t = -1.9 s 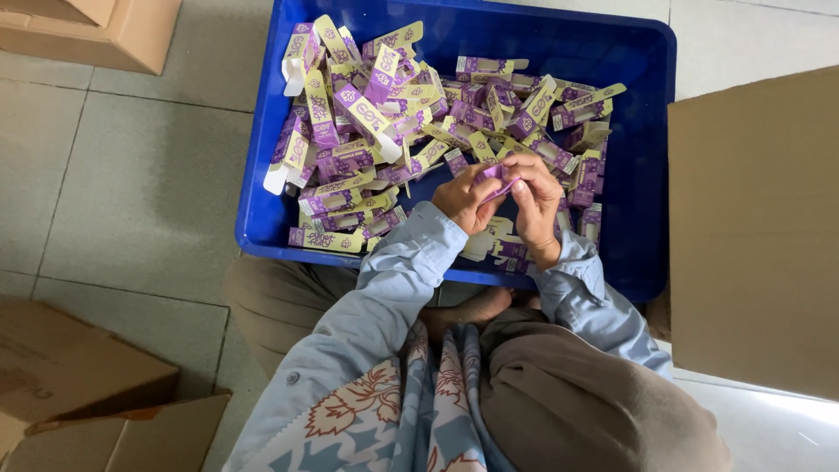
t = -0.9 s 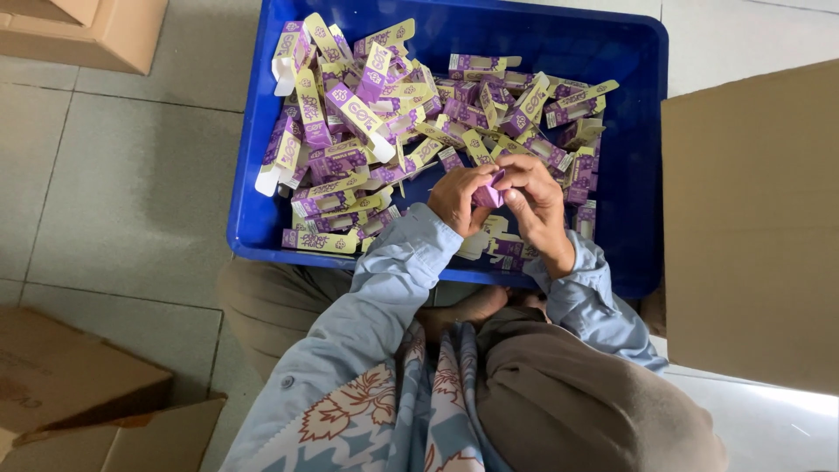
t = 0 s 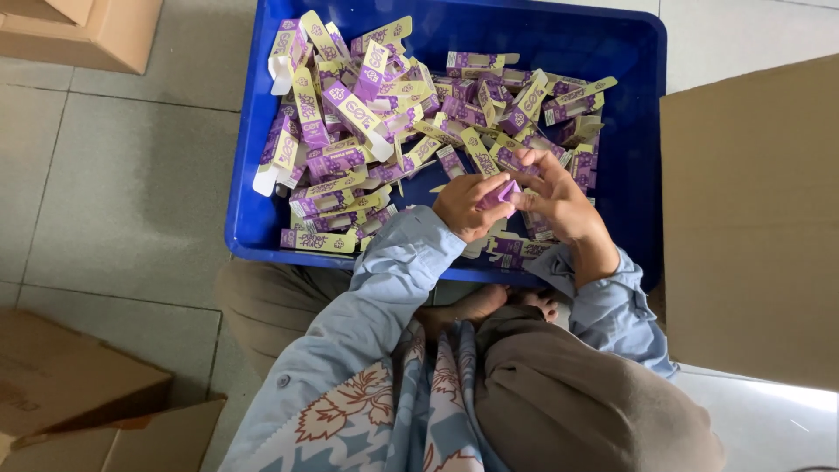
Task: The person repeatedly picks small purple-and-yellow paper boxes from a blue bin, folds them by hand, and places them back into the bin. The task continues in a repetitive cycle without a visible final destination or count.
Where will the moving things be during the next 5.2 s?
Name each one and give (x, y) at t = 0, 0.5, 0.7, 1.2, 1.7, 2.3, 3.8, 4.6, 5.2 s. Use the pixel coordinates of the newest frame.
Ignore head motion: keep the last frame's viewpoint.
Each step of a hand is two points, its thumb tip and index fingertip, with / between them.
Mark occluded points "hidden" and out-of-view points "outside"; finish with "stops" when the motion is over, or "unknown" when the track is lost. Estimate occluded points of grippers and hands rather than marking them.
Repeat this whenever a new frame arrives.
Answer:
purple-and-yellow paper box: (498, 195) (461, 186) (458, 181) (458, 168) (477, 158) (488, 189) (496, 204) (506, 203) (505, 194)
left hand: (501, 210)/(512, 205) (442, 152)/(443, 156) (436, 158)/(448, 162) (430, 149)/(441, 157) (479, 172)/(461, 165) (493, 230)/(497, 233) (482, 223)/(482, 223) (499, 242)/(484, 200) (497, 221)/(481, 187)
right hand: (509, 198)/(523, 163) (498, 174)/(499, 158) (489, 195)/(485, 179) (473, 205)/(469, 190) (511, 171)/(518, 168) (538, 191)/(485, 193) (509, 209)/(506, 224) (518, 194)/(533, 245) (512, 192)/(512, 228)

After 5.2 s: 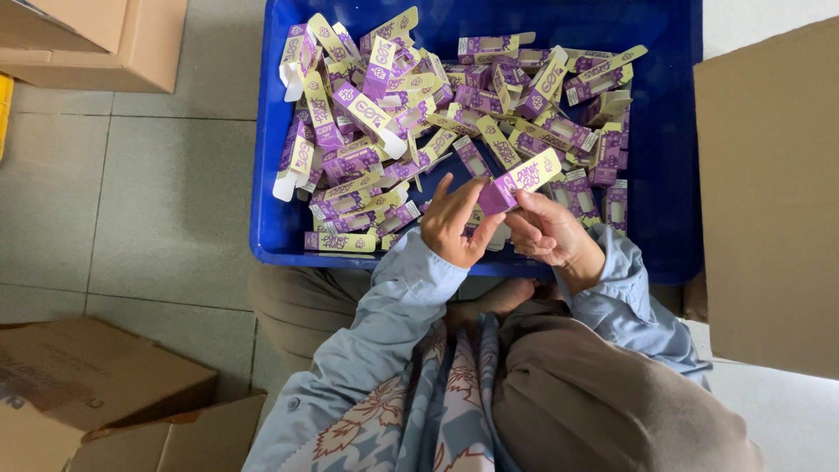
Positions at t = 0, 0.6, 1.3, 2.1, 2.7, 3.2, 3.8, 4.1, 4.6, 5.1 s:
purple-and-yellow paper box: (518, 182) (497, 132) (479, 174) hidden hidden hidden hidden hidden hidden hidden
purple-and-yellow paper box: (486, 224) (486, 224) (468, 221) (485, 130) (488, 125) (496, 147) (505, 152) (505, 156) (504, 156) (505, 165)
left hand: (508, 212)/(488, 178) (471, 130)/(463, 124) (437, 109)/(437, 103) (502, 150)/(489, 142) (499, 137)/(469, 110) (490, 134)/(495, 130) (505, 167)/(489, 113) (507, 168)/(494, 107) (507, 166)/(486, 110) (508, 175)/(502, 131)
right hand: (522, 180)/(523, 218) (516, 141)/(498, 139) (488, 244)/(467, 202) (479, 177)/(488, 161) (478, 167)/(502, 171) (509, 127)/(503, 114) (498, 137)/(520, 105) (496, 138)/(512, 106) (498, 141)/(521, 119) (499, 151)/(516, 129)

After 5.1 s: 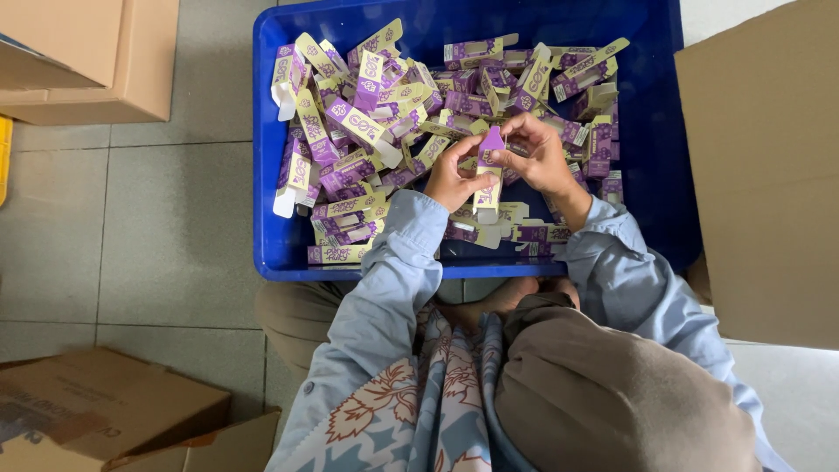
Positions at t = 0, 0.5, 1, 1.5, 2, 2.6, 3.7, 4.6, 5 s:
purple-and-yellow paper box: (489, 168) (485, 143) (488, 145) (494, 157) (495, 151) (481, 142) (485, 151) (493, 159) (461, 147)
left hand: (496, 178)/(487, 136) (489, 155)/(492, 139) (484, 156)/(497, 149) (485, 168)/(509, 169) (488, 162)/(505, 159) (485, 158)/(482, 145) (474, 157)/(482, 155) (486, 166)/(494, 170) (453, 132)/(425, 116)
right hand: (485, 155)/(499, 133) (498, 137)/(499, 115) (511, 140)/(499, 131) (505, 148)/(500, 137) (502, 144)/(500, 135) (491, 150)/(495, 138) (483, 168)/(489, 150) (493, 161)/(515, 132) (513, 127)/(505, 122)

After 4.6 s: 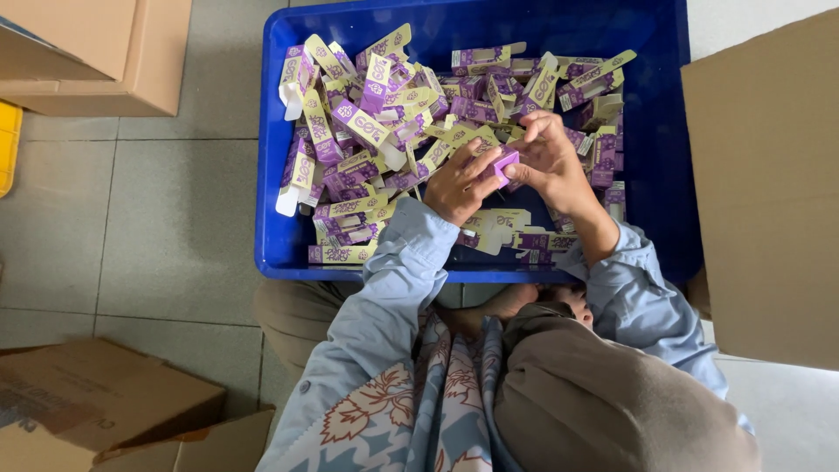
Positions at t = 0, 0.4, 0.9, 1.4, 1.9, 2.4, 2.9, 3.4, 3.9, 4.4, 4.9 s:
purple-and-yellow paper box: (503, 165) (471, 152) (473, 162) (486, 174) (482, 177) (484, 178) (465, 146) (435, 177) (435, 177) hidden hidden
purple-and-yellow paper box: (489, 229) (489, 229) (489, 229) (489, 229) (489, 229) (489, 229) (489, 229) (489, 229) (452, 216) (458, 174) (457, 163)
left hand: (495, 171)/(504, 176) (462, 136)/(435, 120) (461, 137)/(466, 150) (481, 142)/(480, 153) (479, 147)/(476, 150) (482, 148)/(475, 154) (446, 127)/(428, 121) (390, 252)/(385, 222) (355, 249)/(345, 225) (367, 239)/(355, 217) (479, 150)/(468, 169)
right hand: (503, 167)/(526, 139) (523, 134)/(516, 128) (496, 165)/(485, 139) (481, 162)/(484, 158) (485, 161)/(486, 152) (488, 162)/(485, 148) (489, 189)/(495, 121) (470, 229)/(469, 232) (474, 231)/(459, 197) (472, 198)/(463, 153) (462, 178)/(472, 179)

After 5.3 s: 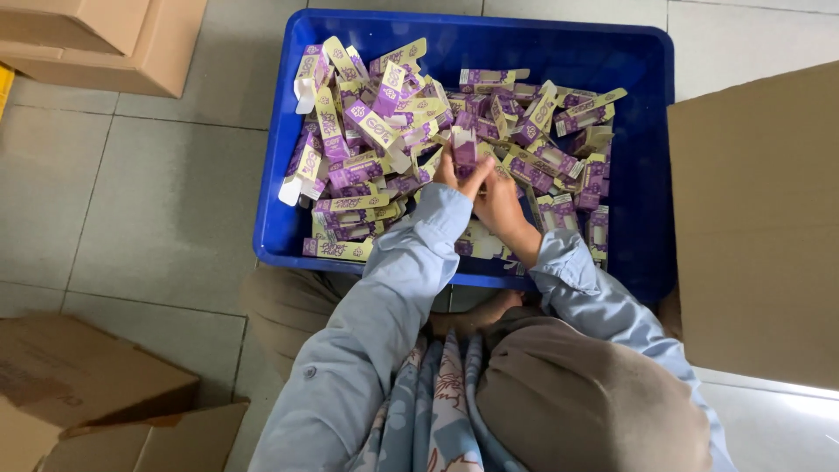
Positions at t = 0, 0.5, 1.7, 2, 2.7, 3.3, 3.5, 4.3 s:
purple-and-yellow paper box: (465, 151) (478, 178) (489, 178) (477, 184) (480, 180) (480, 174) stops
left hand: (502, 155)/(459, 138) (476, 171)/(478, 165) (503, 179)/(499, 154) (507, 181)/(498, 152) (515, 181)/(506, 161) (505, 195)/(499, 186) (505, 197)/(495, 186) (504, 194)/(492, 183)
right hand: (467, 186)/(470, 174) (487, 170)/(485, 144) (502, 179)/(500, 174) (505, 166)/(504, 170) (510, 167)/(516, 156) (503, 187)/(496, 182) (506, 187)/(508, 185) (504, 182)/(495, 172)

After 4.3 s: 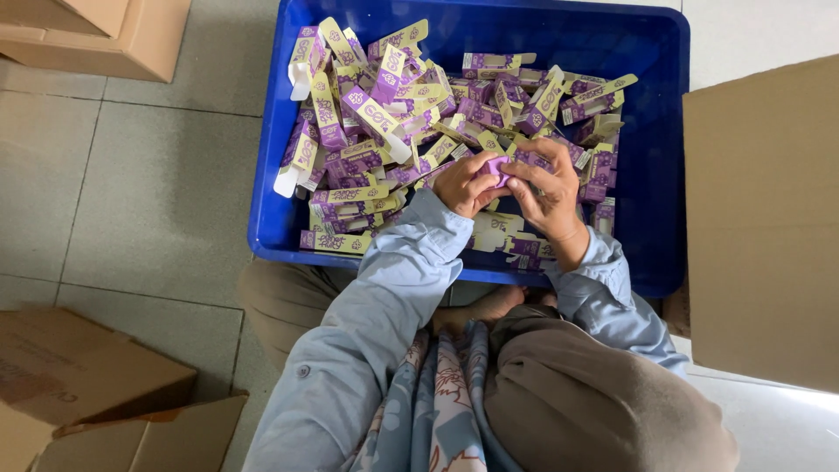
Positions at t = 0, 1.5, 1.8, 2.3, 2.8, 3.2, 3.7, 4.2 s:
purple-and-yellow paper box: (496, 172) (503, 186) (507, 181) (473, 168) (476, 169) (478, 159) (483, 153) (503, 164)
left hand: (511, 188)/(499, 176) (511, 197)/(508, 191) (515, 198)/(506, 189) (472, 140)/(461, 135) (445, 147)/(465, 150) (440, 136)/(446, 147) (472, 140)/(450, 138) (487, 145)/(473, 143)
right hand: (511, 175)/(502, 165) (513, 188)/(510, 184) (510, 184)/(519, 170) (523, 160)/(519, 156) (491, 193)/(493, 182) (501, 179)/(503, 156) (521, 176)/(507, 162) (527, 173)/(532, 192)

